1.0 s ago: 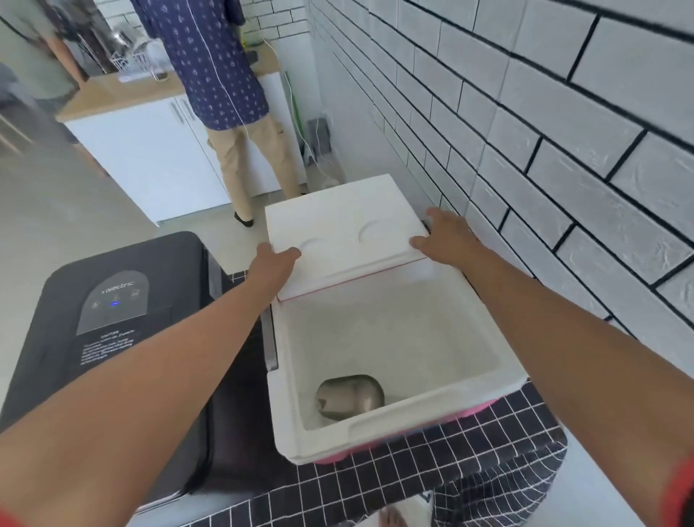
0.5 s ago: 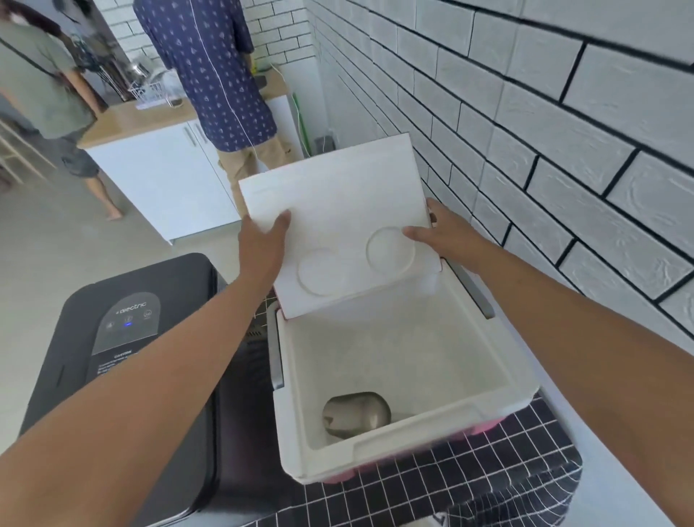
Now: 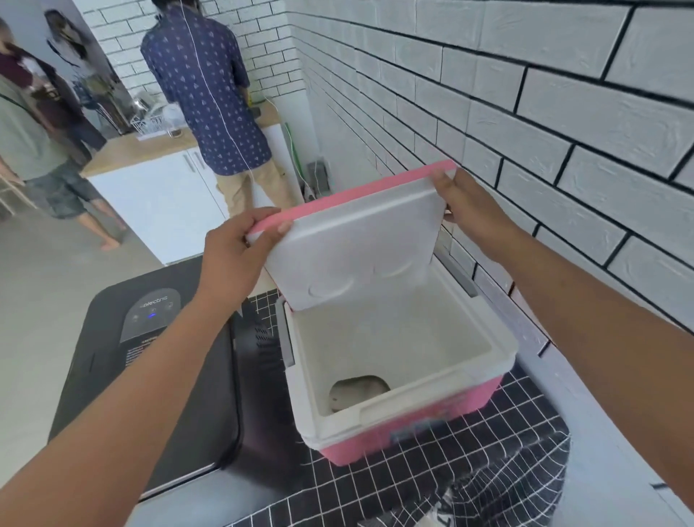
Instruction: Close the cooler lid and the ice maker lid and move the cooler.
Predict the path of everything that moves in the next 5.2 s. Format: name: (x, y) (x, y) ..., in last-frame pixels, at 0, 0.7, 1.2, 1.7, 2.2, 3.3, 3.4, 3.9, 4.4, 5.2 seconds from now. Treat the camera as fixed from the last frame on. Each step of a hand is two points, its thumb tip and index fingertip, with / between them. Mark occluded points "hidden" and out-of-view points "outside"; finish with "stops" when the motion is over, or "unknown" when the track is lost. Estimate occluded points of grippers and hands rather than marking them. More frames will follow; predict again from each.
pink and white cooler box: (390, 342) (396, 370) (389, 363) (390, 356) (397, 355) (395, 359) (395, 360) (385, 365) (367, 422) hidden
left hand: (282, 221)/(281, 213) (360, 392)/(370, 325) (385, 415)/(372, 349) (383, 388)/(372, 343) (351, 314)/(296, 289) (334, 279)/(329, 265) (329, 286)/(334, 262) (332, 278)/(345, 246) (332, 272)/(364, 238) unknown
right hand: (434, 166)/(424, 174) (472, 324)/(464, 298) (422, 347)/(418, 314) (420, 348)/(415, 314) (417, 286)/(426, 258) (392, 264)/(387, 245) (398, 264)/(386, 246) (420, 271)/(407, 238) (461, 315)/(466, 260) unknown

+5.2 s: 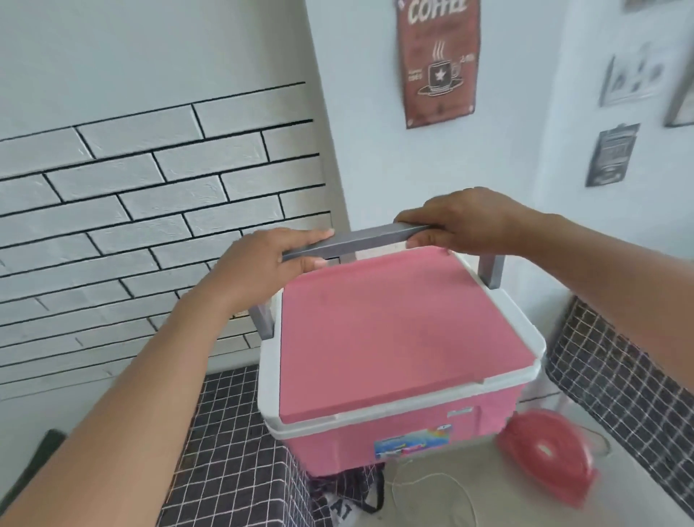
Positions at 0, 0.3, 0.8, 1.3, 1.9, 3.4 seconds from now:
pink and white cooler box: (398, 356) (526, 365) outside outside outside outside
left hand: (326, 260)/(334, 228) (457, 238)/(466, 204) outside outside outside outside
right hand: (409, 238)/(402, 227) (565, 227)/(543, 202) outside outside outside outside

